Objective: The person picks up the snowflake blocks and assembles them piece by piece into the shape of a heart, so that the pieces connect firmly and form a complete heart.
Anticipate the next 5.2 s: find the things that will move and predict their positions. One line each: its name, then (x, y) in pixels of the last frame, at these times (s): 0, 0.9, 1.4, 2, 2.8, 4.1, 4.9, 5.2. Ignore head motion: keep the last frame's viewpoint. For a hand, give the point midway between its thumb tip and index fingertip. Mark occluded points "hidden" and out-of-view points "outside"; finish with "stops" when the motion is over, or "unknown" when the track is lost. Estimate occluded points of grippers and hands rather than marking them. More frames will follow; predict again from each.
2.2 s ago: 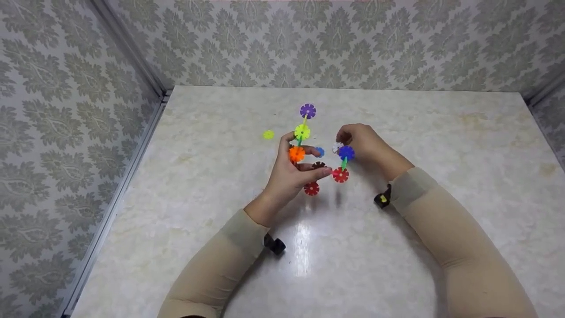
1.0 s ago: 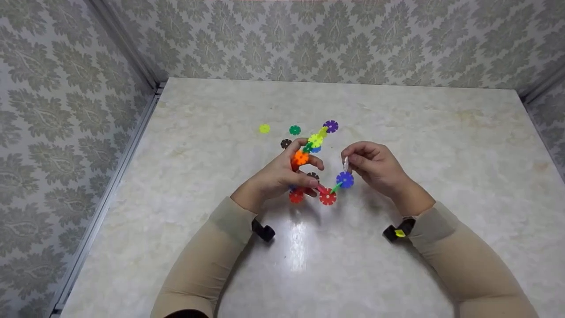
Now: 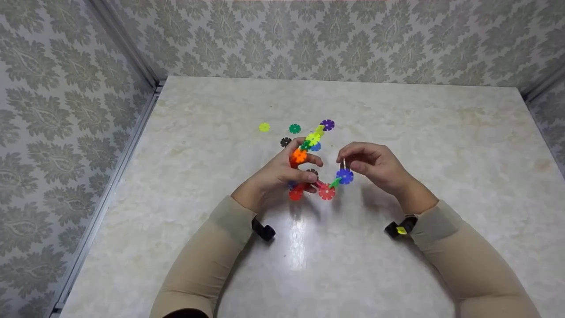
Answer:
multicolored snowflake block assembly: (300, 156) (296, 153) (297, 153) (288, 146) (289, 147) (299, 157) stops
white snowflake block: (344, 163) (345, 158) (345, 160) (335, 142) (334, 143) (344, 167) (347, 176) (347, 174)
light blue snowflake block: (315, 147) (315, 147) (315, 147) (315, 147) (315, 146) (352, 156) (347, 163) (346, 163)
left hand: (310, 155) (307, 150) (308, 150) (301, 142) (301, 144) (311, 159) stops
right hand: (338, 161) (336, 165) (335, 167) (332, 131) (309, 146) (348, 151) (342, 157) (341, 158)

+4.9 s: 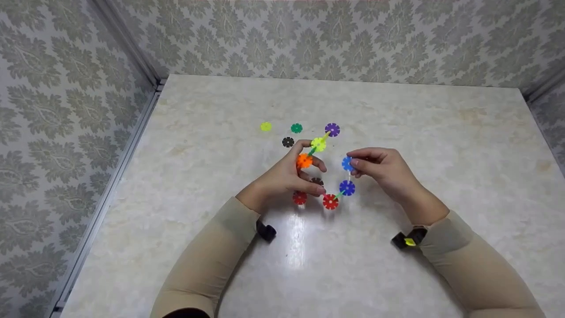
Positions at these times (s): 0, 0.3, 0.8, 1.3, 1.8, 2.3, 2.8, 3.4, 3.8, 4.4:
multicolored snowflake block assembly: (305, 162) (303, 160) (299, 155) (301, 157) (301, 157) (288, 143) (285, 139) (287, 141) (288, 143) (300, 152)
white snowflake block: (349, 176) (349, 175) (348, 168) (348, 169) (349, 165) (336, 146) (333, 140) (335, 143) (338, 145) (348, 161)
light blue snowflake block: (349, 163) (348, 163) (347, 157) (348, 159) (347, 155) (333, 136) (329, 131) (331, 133) (334, 134) (345, 150)
brown snowflake block: (288, 141) (288, 141) (288, 141) (288, 141) (288, 141) hidden hidden hidden (318, 142) (352, 135)
left hand: (315, 165) (315, 163) (313, 156) (314, 158) (314, 156) (302, 142) (298, 139) (299, 140) (303, 142) (314, 154)
right hand: (344, 157) (343, 158) (340, 160) (340, 162) (340, 155) (327, 139) (284, 147) (287, 150) (314, 142) (347, 130)

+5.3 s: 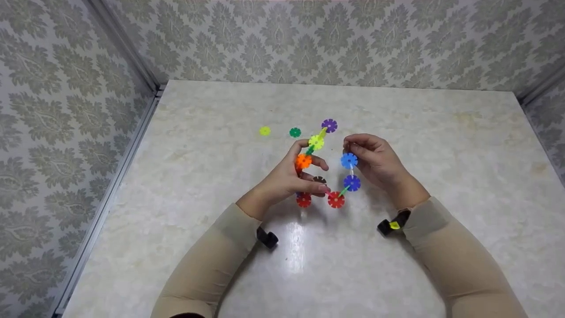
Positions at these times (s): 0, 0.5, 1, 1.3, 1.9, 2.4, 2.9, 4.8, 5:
white snowflake block: (351, 172) (351, 172) (350, 166) (351, 167) (351, 170) (352, 169) (355, 168) (346, 161) (347, 162)
light blue snowflake block: (349, 161) (350, 161) (348, 156) (350, 158) (352, 160) (350, 158) (350, 158) (341, 152) (341, 152)
brown snowflake block: (347, 148) (348, 148) (348, 144) (349, 145) (350, 148) (348, 146) (349, 148) (334, 140) (334, 141)
right hand: (343, 141) (343, 142) (341, 147) (340, 150) (341, 152) (340, 149) (344, 142) (301, 143) (307, 146)

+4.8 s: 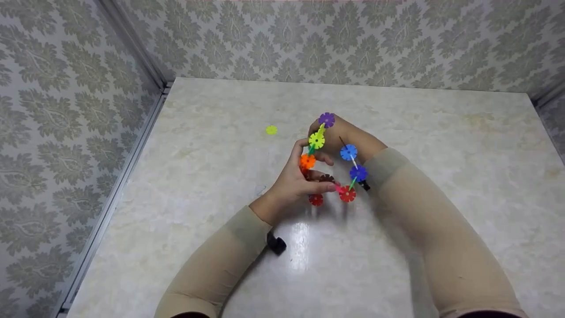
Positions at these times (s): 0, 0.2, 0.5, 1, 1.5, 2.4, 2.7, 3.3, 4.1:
multicolored snowflake block assembly: (307, 163) (307, 162) (309, 164) (315, 168) (316, 169) (316, 169) (316, 169) (316, 170) (312, 165)
white snowflake block: (354, 163) (354, 163) (356, 165) (364, 175) (367, 177) (366, 177) (366, 177) (367, 178) (364, 171)
light blue snowflake block: (349, 153) (349, 153) (351, 155) (360, 163) (363, 166) (363, 166) (363, 167) (363, 167) (358, 162)
brown snowflake block: (343, 141) (343, 142) (345, 144) (354, 151) (358, 153) (359, 153) (359, 153) (360, 155) (353, 149)
green snowflake block: hidden hidden (332, 142) (354, 133) (358, 138) (356, 138) (355, 139) (356, 141) (350, 136)
left hand: (322, 161) (322, 161) (324, 163) (330, 171) (331, 171) (331, 172) (332, 173) (331, 173) (328, 165)
right hand: (308, 143) (314, 146) (328, 138) (352, 130) (356, 131) (355, 133) (354, 134) (353, 135) (346, 141)

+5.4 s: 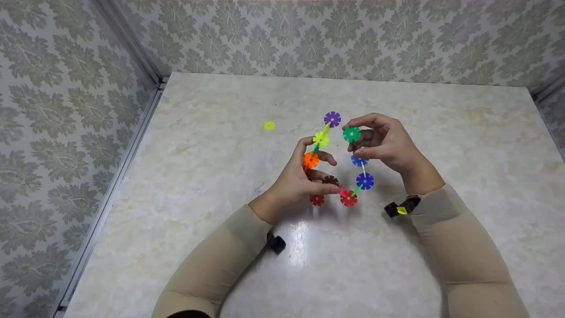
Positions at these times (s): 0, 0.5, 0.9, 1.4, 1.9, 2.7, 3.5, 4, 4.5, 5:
multicolored snowflake block assembly: (311, 161) (311, 162) (311, 162) (311, 162) (310, 161) (307, 158) (291, 143) (287, 140) (291, 144) (301, 152)
white snowflake block: (363, 170) (363, 172) (359, 168) (359, 167) (358, 166) (358, 163) (346, 143) (343, 141) (345, 145) (358, 157)
light blue snowflake block: (359, 160) (360, 162) (355, 159) (355, 158) (353, 157) (353, 152) (341, 131) (338, 128) (341, 132) (352, 145)
brown snowflake block: (354, 147) (356, 148) (352, 145) (352, 143) (348, 145) (347, 143) (334, 120) (331, 117) (335, 122) (347, 133)
green snowflake block: (351, 134) (354, 136) (350, 133) (351, 132) (346, 133) (343, 131) (327, 109) (324, 106) (328, 110) (342, 121)
neon yellow snowflake block: (269, 125) (269, 125) (269, 125) (269, 125) (269, 125) (269, 125) (269, 125) (291, 127) (314, 129) (339, 132)
left hand: (326, 161) (326, 162) (326, 161) (326, 161) (325, 161) (323, 158) (308, 143) (304, 140) (308, 145) (319, 153)
right hand: (345, 139) (346, 140) (343, 137) (342, 135) (341, 135) (344, 125) unknown

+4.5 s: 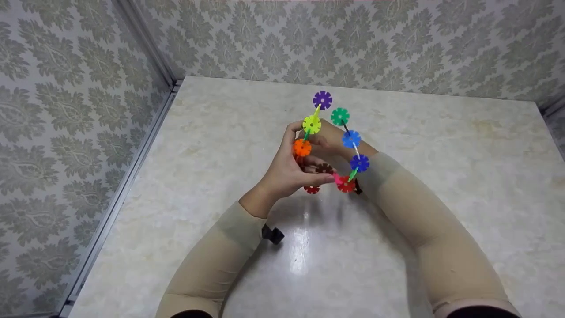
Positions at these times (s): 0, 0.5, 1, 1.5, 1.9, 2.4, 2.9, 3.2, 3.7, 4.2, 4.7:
multicolored snowflake block assembly: (302, 148) (312, 156) (324, 168) (327, 171) (329, 173) (329, 173) (325, 169) (324, 169) (326, 170) (328, 172) (328, 174)
white snowflake block: (356, 151) (368, 163) (380, 181) (383, 186) (384, 189) (386, 191) (383, 182) (384, 182) (386, 184) stops
light blue snowflake block: (351, 139) (362, 151) (377, 168) (380, 173) (381, 177) (384, 178) (382, 169) (384, 169) (385, 170) stops
brown snowflake block: (346, 128) (358, 139) (373, 155) (376, 160) (378, 164) (382, 166) (380, 157) (381, 156) (384, 157) stops
green snowflake block: (340, 117) (353, 127) (370, 142) (373, 147) (375, 151) (379, 152) (379, 143) (379, 144) (383, 143) stops
neon yellow snowflake block: (325, 135) (350, 138) (377, 128) (377, 132) (376, 137) (381, 138) (380, 130) (380, 129) (385, 131) stops
left hand: (319, 150) (330, 159) (341, 172) (344, 176) (346, 178) (345, 178) (341, 171) (340, 170) (341, 171) stops
right hand: (298, 146) (343, 133) (372, 124) (371, 125) (370, 129) (372, 131) (375, 127) (373, 133) (375, 137) stops

